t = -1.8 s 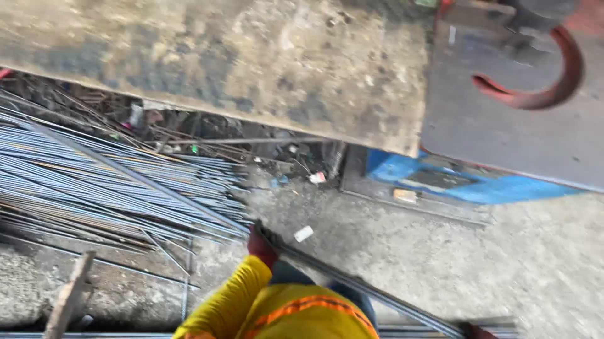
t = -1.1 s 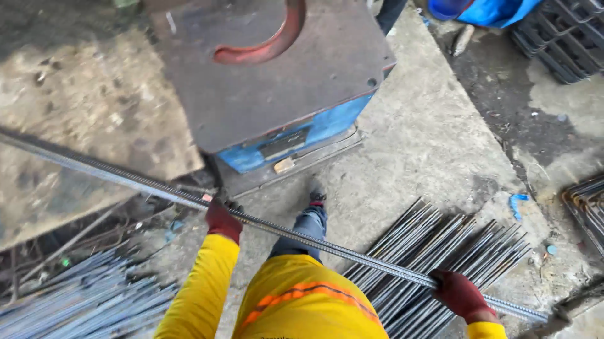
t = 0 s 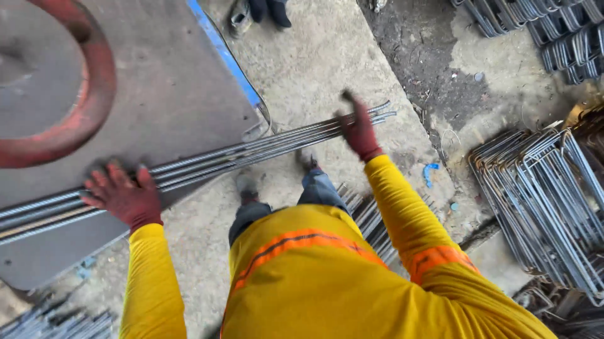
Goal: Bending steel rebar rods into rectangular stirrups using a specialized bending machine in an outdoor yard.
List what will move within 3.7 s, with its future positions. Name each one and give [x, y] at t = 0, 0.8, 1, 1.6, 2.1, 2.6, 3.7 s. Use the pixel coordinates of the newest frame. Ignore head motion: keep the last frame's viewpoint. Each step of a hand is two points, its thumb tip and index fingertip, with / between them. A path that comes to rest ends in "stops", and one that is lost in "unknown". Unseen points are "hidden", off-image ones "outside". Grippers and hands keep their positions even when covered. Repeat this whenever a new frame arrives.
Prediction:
bundle of steel rebar rods: [57, 209] [120, 192] [84, 210] [126, 208] [112, 210] [76, 230] [77, 239]
left hand: [142, 170]/[109, 166] [244, 143]/[256, 142] [218, 165]/[233, 160] [227, 178]/[240, 166] [224, 171]/[241, 162] [236, 170]/[240, 176] [232, 194]/[240, 199]
right hand: [339, 113]/[345, 91] [364, 91]/[357, 105] [362, 104]/[362, 118] [372, 139]/[368, 141] [359, 122]/[367, 133] [319, 160]/[316, 161] [316, 172]/[328, 169]

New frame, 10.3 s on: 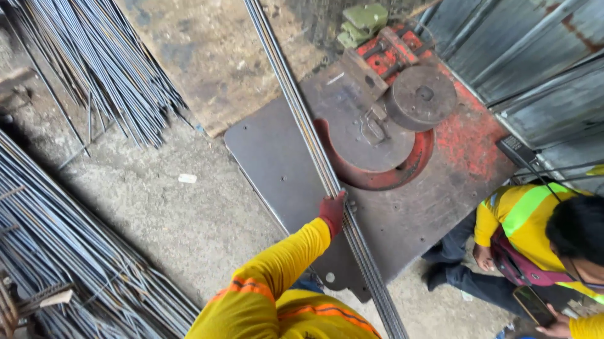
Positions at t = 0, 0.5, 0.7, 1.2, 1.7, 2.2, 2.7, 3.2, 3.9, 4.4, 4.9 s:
bundle of steel rebar rods: [302, 118] [335, 139] [359, 137] [388, 133] [386, 144] [380, 136] [382, 144] [385, 149] [383, 145] [378, 139] [378, 140]
left hand: [344, 188]/[342, 194] [386, 235]/[390, 210] [399, 208]/[408, 193] [433, 177]/[435, 176] [418, 184]/[416, 187] [300, 229]/[294, 210] [237, 265]/[226, 267] [233, 261]/[222, 258] [220, 217]/[207, 213] [209, 70]/[199, 55] [201, 47]/[189, 33]

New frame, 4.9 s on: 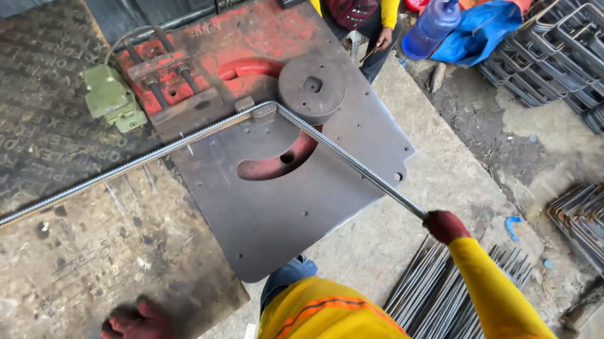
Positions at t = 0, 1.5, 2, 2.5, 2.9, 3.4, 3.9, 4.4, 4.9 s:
bundle of steel rebar rods: [274, 104] [273, 104] [274, 105] [275, 91] [269, 100] [235, 115] [190, 139] [192, 142] [184, 145]
left hand: [142, 300]/[113, 321] [76, 198]/[69, 192] [79, 193]/[79, 188] [31, 190]/[14, 188] [88, 261]/[72, 272] [257, 322]/outside [274, 323]/outside [276, 320]/[283, 335] [274, 326]/outside
right hand: [425, 223]/[427, 223] [359, 279]/[363, 281] [354, 270]/[360, 276] [352, 259]/[362, 274] [408, 241]/[401, 235] [424, 79]/[434, 100] [357, 45]/[370, 51] [351, 58]/[360, 60] [259, 153]/[253, 150]

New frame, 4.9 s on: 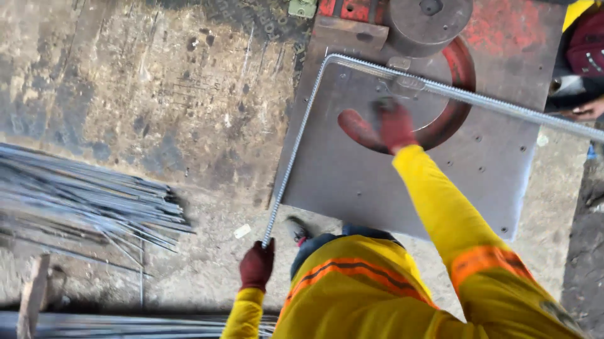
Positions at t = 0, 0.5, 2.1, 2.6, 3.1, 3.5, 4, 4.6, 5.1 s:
bundle of steel rebar rods: [330, 57] [310, 68] [324, 59] [326, 57] [315, 61] [309, 80] [312, 120] [292, 176] [276, 205]
left hand: [273, 240]/[266, 251] [249, 293]/[249, 294] unknown
right hand: [377, 114]/[375, 107] [304, 103]/[320, 106] [302, 96]/[311, 100] [305, 92]/[309, 98] [298, 87]/[309, 99] [445, 222]/[476, 220] [397, 306]/[407, 306] [354, 289]/[358, 285] [353, 291]/[358, 288]

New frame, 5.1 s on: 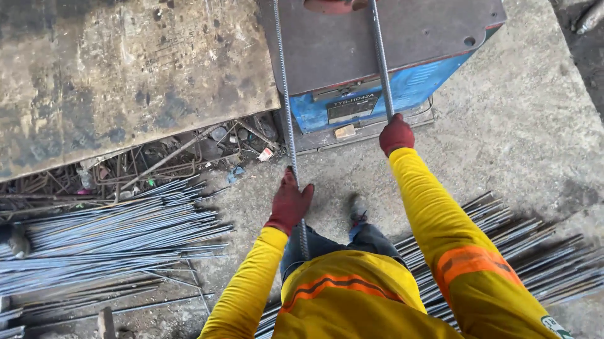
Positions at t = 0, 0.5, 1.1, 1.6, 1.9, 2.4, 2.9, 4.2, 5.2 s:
bundle of steel rebar rods: [281, 52] [288, 68] [280, 29] outside outside outside [195, 11] [206, 20] [212, 25]
left hand: [311, 186]/[289, 169] [271, 187]/[262, 168] [267, 132]/[263, 118] outside/[287, 15] [295, 16]/[298, 24] [289, 30]/[293, 33] [260, 33]/[260, 37] [273, 27]/[280, 24] [197, 10]/[199, 13]
right hand: [391, 127]/[395, 124] [386, 126]/[394, 122] [382, 124]/[392, 125] [374, 115]/[384, 122] [381, 101]/[388, 111] [387, 96]/[402, 106] outside outside [343, 5]/[355, 8]

